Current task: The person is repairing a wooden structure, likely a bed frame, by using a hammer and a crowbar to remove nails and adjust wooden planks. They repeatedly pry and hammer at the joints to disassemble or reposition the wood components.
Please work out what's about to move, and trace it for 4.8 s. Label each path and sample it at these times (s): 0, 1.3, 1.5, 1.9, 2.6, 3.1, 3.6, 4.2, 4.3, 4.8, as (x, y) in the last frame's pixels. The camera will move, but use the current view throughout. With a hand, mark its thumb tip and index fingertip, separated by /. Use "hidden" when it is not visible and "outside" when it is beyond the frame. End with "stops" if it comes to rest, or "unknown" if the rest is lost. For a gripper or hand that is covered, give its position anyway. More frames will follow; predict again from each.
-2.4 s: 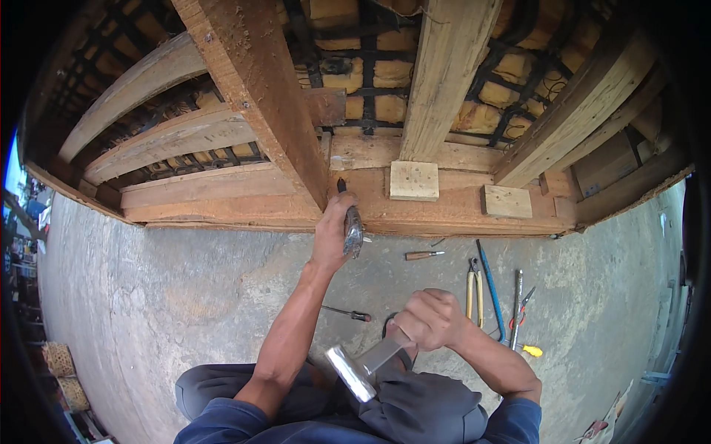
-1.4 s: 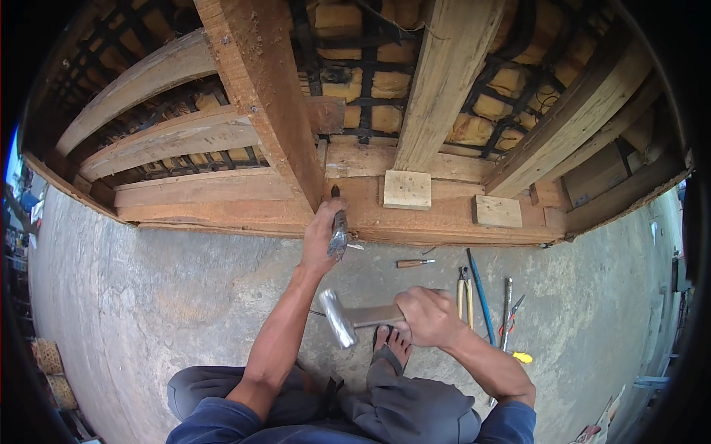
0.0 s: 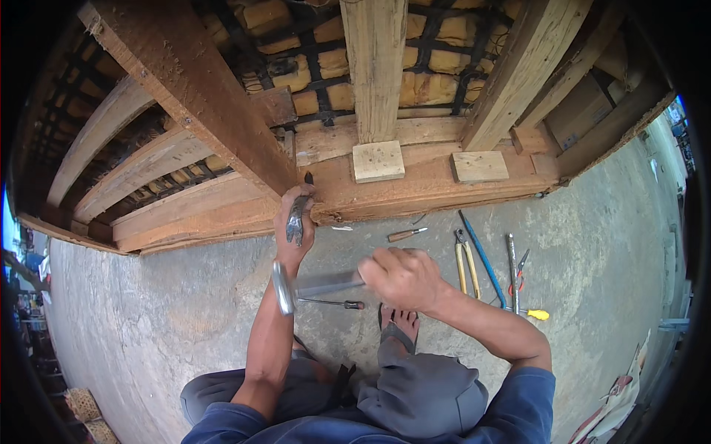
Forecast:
steel hammer: (324, 284) (376, 288) (382, 280) (403, 255) (401, 245) (371, 236) stops
short dark blue crowbar: (299, 209) (322, 246) (305, 241) (300, 213) (262, 172) (256, 161) (277, 137) (303, 119) (297, 123) (291, 160)
left hand: (306, 201)/(305, 190) (342, 248)/(336, 252) (314, 222)/(314, 230) (312, 202)/(304, 194) (299, 163)/(294, 154) (294, 160)/(288, 154) (309, 163)/(300, 159) (308, 155)/(306, 153) (304, 155)/(301, 154) (295, 161)/(291, 162)
right hand: (368, 275)/(375, 265) (394, 300)/(404, 295) (392, 294)/(402, 290) (400, 276)/(408, 280) (399, 269)/(401, 269) (381, 263)/(383, 254) (377, 263)/(379, 255) stops

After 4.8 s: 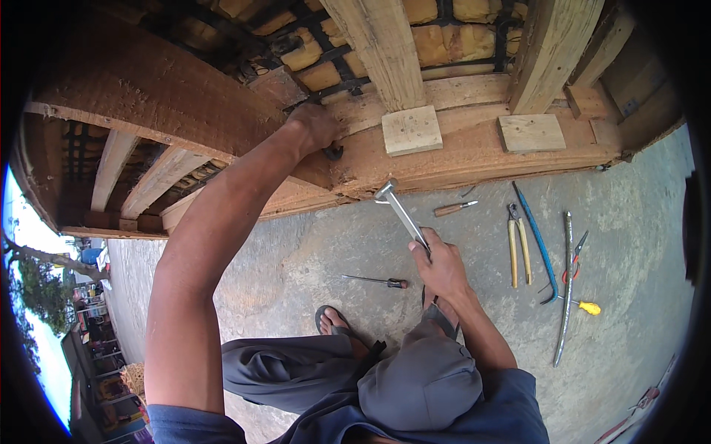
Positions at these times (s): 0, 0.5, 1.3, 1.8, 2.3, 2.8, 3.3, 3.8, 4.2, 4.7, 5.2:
steel hammer: (407, 219) (360, 196) (343, 205) (341, 197) (344, 191) (347, 172) (341, 172) (363, 155) (395, 207) (368, 198) (357, 182)
short dark blue crowbar: (319, 135) (310, 122) (308, 123) (306, 119) (305, 114) (306, 112) (307, 110) (310, 109) (321, 102) (310, 102) (313, 112)
left hand: (323, 136)/(321, 137) (323, 138)/(321, 140) (333, 139)/(332, 138) (335, 137)/(333, 137) (335, 137)/(335, 137) (336, 139)/(335, 140) (335, 137)/(333, 140) (334, 136)/(333, 137) (330, 81)/(333, 68) (295, 55)/(284, 45) (299, 57)/(276, 45)
right hand: (413, 245)/(416, 236) (393, 210)/(389, 190) (385, 174)/(359, 174) (378, 167)/(354, 164) (382, 174)/(359, 168) (385, 167)/(362, 161) (380, 172)/(360, 163) (395, 165)/(380, 147) (422, 203)/(416, 194) (400, 196)/(397, 187) (389, 184)/(388, 164)

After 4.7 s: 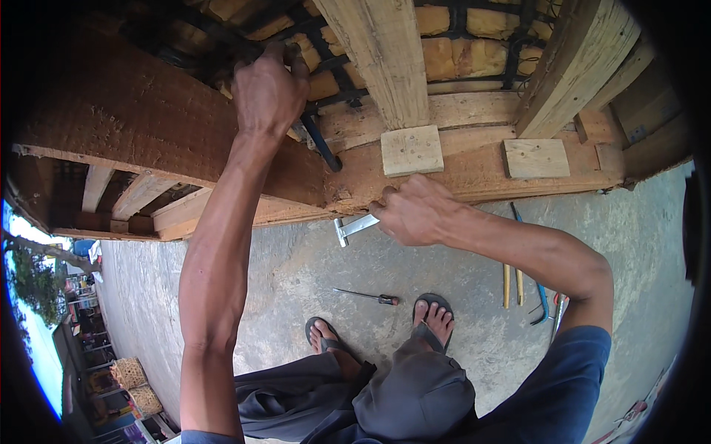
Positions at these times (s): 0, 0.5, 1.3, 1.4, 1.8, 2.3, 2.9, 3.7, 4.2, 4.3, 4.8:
steel hammer: (363, 223) (354, 207) (342, 175) (348, 207) (364, 196) (397, 296) (490, 273) stops
short dark blue crowbar: (307, 120) (309, 130) (304, 151) (307, 162) (314, 160) (323, 156) (325, 269) (350, 274) stops
long bright blue ribbed crowbar: (534, 266) (534, 266) (534, 266) (534, 266) (534, 266) (534, 266) (534, 266) (514, 249) (324, 116) (302, 82) (320, 83)
left hand: (293, 65)/(281, 52) (297, 66)/(273, 53) (293, 52)/(293, 53) (295, 50)/(298, 50) (305, 50)/(312, 49) (354, 77)/(349, 69) (314, 223)/(313, 221) (394, 247)/(397, 232) (284, 0)/(305, 20) outside (318, 5)/(320, 32)
right hand: (397, 219)/(394, 209) (386, 207)/(386, 185) (377, 179)/(383, 160) (382, 198)/(387, 176) (390, 190)/(397, 162) (412, 307)/(429, 299) (443, 280)/(444, 262) (523, 296)/(532, 286) (362, 209)/(369, 172) (362, 218)/(369, 182) (423, 271)/(422, 255)

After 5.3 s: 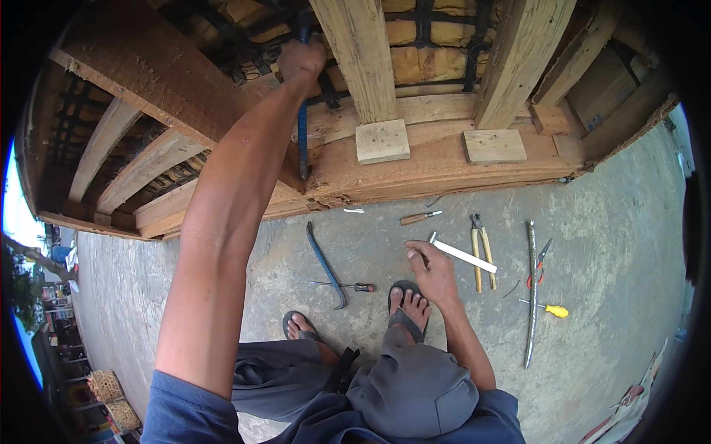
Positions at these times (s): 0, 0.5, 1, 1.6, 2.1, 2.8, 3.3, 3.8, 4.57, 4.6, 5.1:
steel hammer: (460, 254) (460, 254) (460, 254) (460, 254) (460, 254) (460, 254) (460, 254) (457, 253) (452, 251) (453, 252) (335, 122)
long bright blue ribbed crowbar: (302, 100) (301, 99) (314, 102) (304, 107) (313, 104) (304, 100) (279, 136) (277, 169) (268, 146) stops
left hand: (317, 35)/(307, 52) (309, 39)/(297, 49) (310, 39)/(308, 52) (296, 26)/(294, 39) (292, 10)/(282, 31) (270, 4)/(288, 31) (230, 133)/(229, 131) (257, 205)/(245, 206) (260, 133)/(265, 174) (258, 133)/(262, 174) (257, 128)/(261, 172)
right hand: (414, 254)/(412, 243) (414, 253)/(411, 245) (401, 249)/(398, 240) (319, 168)/(329, 163) (320, 171)/(330, 167) (317, 166)/(326, 159) (328, 143)/(324, 129) (319, 142)/(305, 134) (458, 254)/(462, 242) (461, 262)/(466, 250) (375, 152)/(373, 138)

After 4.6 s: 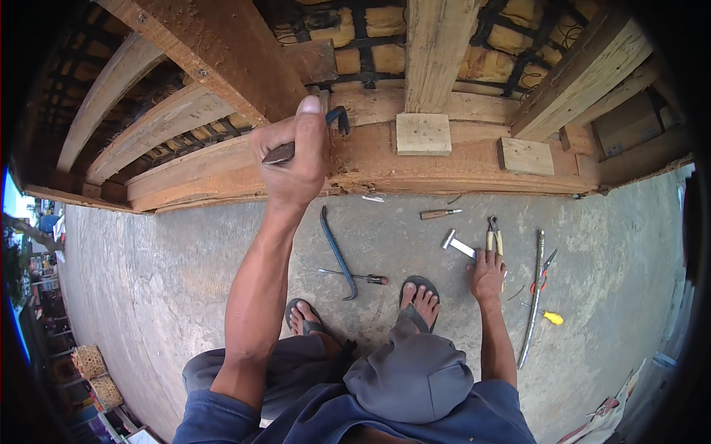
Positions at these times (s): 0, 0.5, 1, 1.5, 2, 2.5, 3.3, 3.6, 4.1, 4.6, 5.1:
steel hammer: (470, 252) (395, 107) (367, 102) (365, 86) (359, 95) hidden hidden hidden hidden hidden hidden
long bright blue ribbed crowbar: (319, 122) (322, 120) (323, 111) (321, 112) (320, 98) (314, 92) (315, 72) (315, 71) (313, 78) (314, 65) (318, 71)
left hand: (314, 105)/(308, 153) (313, 98)/(308, 151) (326, 71)/(319, 127) (329, 67)/(322, 123) (329, 50)/(324, 105) (332, 45)/(333, 93) (333, 36)/(334, 87) (333, 37)/(334, 85) (331, 32)/(332, 80) stops
right hand: (473, 262)/(479, 251) (422, 145)/(421, 130) (394, 111)/(387, 108) (386, 96)/(385, 94) (381, 99)/(380, 92) (361, 101)/(362, 97) (382, 103)/(382, 98) (385, 101)/(383, 95) (356, 100)/(362, 93) (366, 94)/(368, 88) (381, 113)/(379, 109)

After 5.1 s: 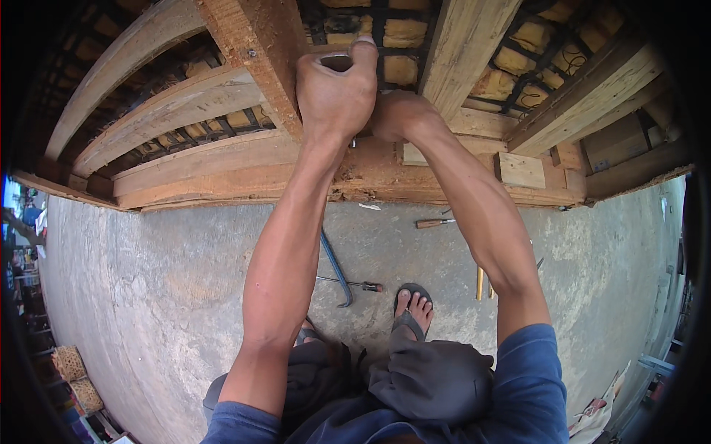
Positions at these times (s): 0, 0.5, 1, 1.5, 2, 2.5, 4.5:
steel hammer: hidden (421, 190) (478, 275) (471, 273) stops
long bright blue ribbed crowbar: (340, 75) (357, 72) (366, 106) (438, 245) (464, 310) stops
yellow-handled pincers: (483, 274) (483, 274) (483, 274) (483, 274) (483, 274) (478, 251) (449, 264)
left hand: (370, 39)/(362, 90) (394, 33)/(382, 72) (424, 85)/(395, 131) (423, 205)/(423, 219) (409, 281)/(404, 275) (396, 269)/(393, 259) outside
right hand: (389, 123)/(385, 118) (434, 202)/(441, 199) (478, 286)/(485, 278) (449, 280)/(457, 282) (473, 337)/(477, 344) (483, 289)/(493, 280) (470, 288)/(464, 282)

